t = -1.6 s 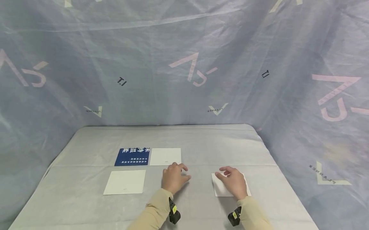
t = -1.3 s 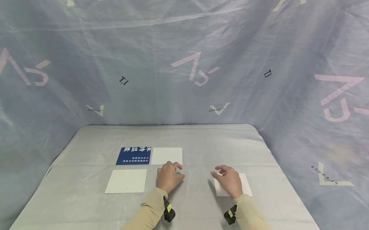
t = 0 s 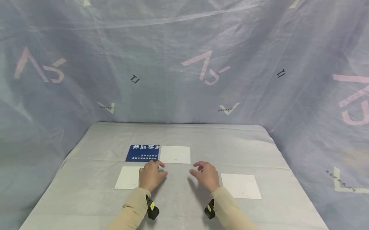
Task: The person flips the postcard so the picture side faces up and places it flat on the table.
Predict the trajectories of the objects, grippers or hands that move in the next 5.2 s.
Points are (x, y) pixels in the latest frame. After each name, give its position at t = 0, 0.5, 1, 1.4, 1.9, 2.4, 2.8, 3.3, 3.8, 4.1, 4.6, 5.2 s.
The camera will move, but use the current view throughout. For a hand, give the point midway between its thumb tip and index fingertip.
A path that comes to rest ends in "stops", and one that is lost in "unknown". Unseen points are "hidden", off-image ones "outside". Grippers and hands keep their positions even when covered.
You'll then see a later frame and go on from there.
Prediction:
left hand: (166, 171) (157, 171) (149, 172) (143, 173) (137, 174) (131, 174) (127, 174) stops
right hand: (192, 169) (183, 171) (176, 173) (172, 174) (166, 176) (161, 177) (158, 176) (154, 176) (152, 175) stops

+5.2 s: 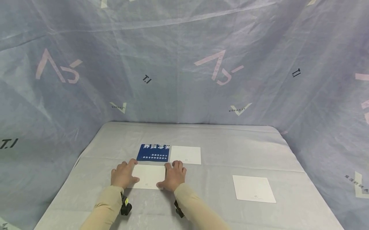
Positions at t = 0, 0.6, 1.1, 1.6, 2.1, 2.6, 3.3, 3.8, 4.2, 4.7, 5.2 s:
green postcard with white back: (148, 176) (148, 176) (148, 176) (148, 174) (148, 174) (151, 169) (154, 162) (172, 160) (181, 160) (188, 161) (194, 162)
left hand: (137, 173) (135, 177) (135, 178) (134, 175) (134, 176) (137, 171) (140, 163) (154, 162) (163, 163) (170, 163) (175, 163)
right hand: (161, 175) (161, 173) (163, 181) (163, 179) (163, 180) (165, 178) (170, 170) (188, 166) (197, 166) (203, 167) (210, 168)

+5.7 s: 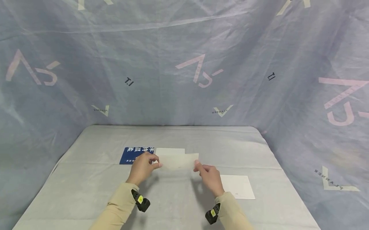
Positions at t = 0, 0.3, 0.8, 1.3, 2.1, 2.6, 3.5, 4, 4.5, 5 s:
green postcard with white back: (179, 162) (180, 164) (177, 165) (179, 165) (183, 166) (189, 169) (195, 179) (196, 183) (197, 185) (197, 186)
left hand: (161, 166) (162, 166) (160, 166) (158, 164) (167, 167) (173, 171) (179, 181) (179, 185) stops
right hand: (196, 167) (198, 165) (195, 168) (196, 167) (198, 169) (205, 172) (212, 182) (212, 185) stops

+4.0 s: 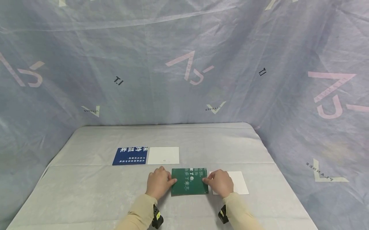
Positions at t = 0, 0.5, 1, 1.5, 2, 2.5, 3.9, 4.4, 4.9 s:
green postcard with white back: (190, 181) (191, 183) (191, 185) (190, 184) (190, 184) (181, 183) stops
left hand: (173, 183) (174, 185) (175, 185) (174, 185) (173, 184) (171, 179) (156, 166) (152, 163) (152, 162)
right hand: (206, 183) (207, 184) (207, 185) (207, 186) (206, 184) (202, 177) (188, 167) (185, 165) (182, 163)

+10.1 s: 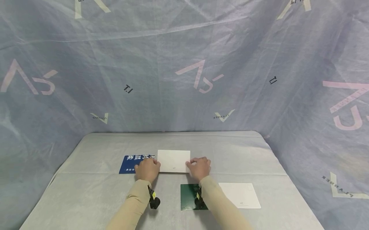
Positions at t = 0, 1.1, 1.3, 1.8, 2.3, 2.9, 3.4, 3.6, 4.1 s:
red postcard with white back: (174, 161) (178, 160) (178, 159) (180, 158) (181, 160) (182, 161) (182, 160) (183, 159) (186, 158)
left hand: (157, 165) (159, 159) (160, 158) (162, 158) (164, 162) (165, 163) (165, 162) (167, 162) (171, 163)
right hand: (188, 164) (193, 164) (195, 163) (197, 162) (198, 162) (200, 161) (198, 159) (198, 160) (202, 159)

